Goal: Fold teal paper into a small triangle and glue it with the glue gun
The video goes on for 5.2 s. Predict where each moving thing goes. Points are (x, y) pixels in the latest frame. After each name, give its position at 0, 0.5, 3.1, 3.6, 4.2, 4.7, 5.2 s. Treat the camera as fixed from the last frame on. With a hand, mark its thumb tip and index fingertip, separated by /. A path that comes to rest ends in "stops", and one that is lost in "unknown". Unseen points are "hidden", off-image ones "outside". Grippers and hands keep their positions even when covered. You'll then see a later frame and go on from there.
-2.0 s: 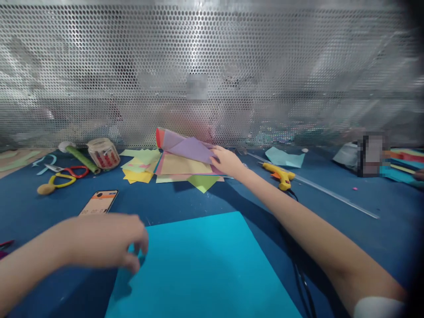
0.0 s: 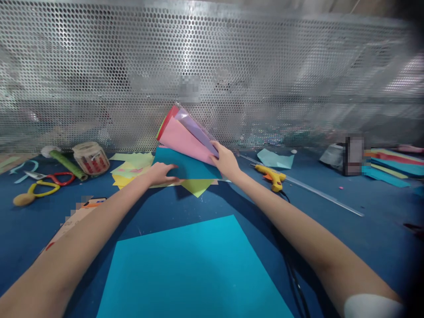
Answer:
stack of assorted colored paper: (187, 140) hidden hidden (182, 153) (212, 156) stops
teal paper sheets: (185, 166) (183, 160) (185, 173) (171, 170) (134, 87) (178, 201) (165, 204)
bunch of pink paper sheets: hidden hidden (218, 178) (202, 178) (191, 109) (199, 174) (197, 181)
left hand: (175, 178)/(175, 170) (175, 174)/(176, 167) (181, 182)/(183, 175) (185, 182)/(184, 174) (146, 106)/(144, 109) (167, 161)/(168, 163) (167, 165)/(168, 167)

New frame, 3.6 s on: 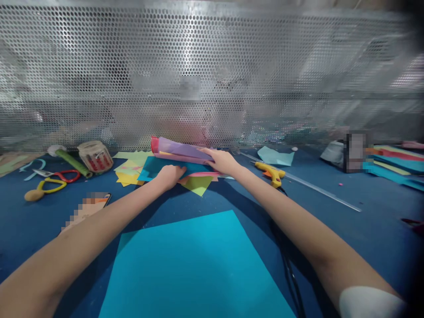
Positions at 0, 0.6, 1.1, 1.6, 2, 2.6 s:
stack of assorted colored paper: (183, 151) (211, 153) stops
teal paper sheets: (172, 167) (136, 88) (179, 197) (166, 199) (167, 193) (197, 205)
bunch of pink paper sheets: (202, 175) (190, 108) (199, 171) (197, 178) (196, 175) (200, 172)
left hand: (185, 178)/(184, 171) (147, 106)/(145, 109) (168, 158)/(169, 161) (168, 163)/(169, 164) (165, 161)/(165, 162) (174, 176)/(174, 178)
right hand: (203, 162)/(201, 154) (210, 154)/(203, 145) (210, 155)/(208, 157) (207, 164)/(206, 167) (207, 164)/(205, 166) (209, 164)/(209, 162)

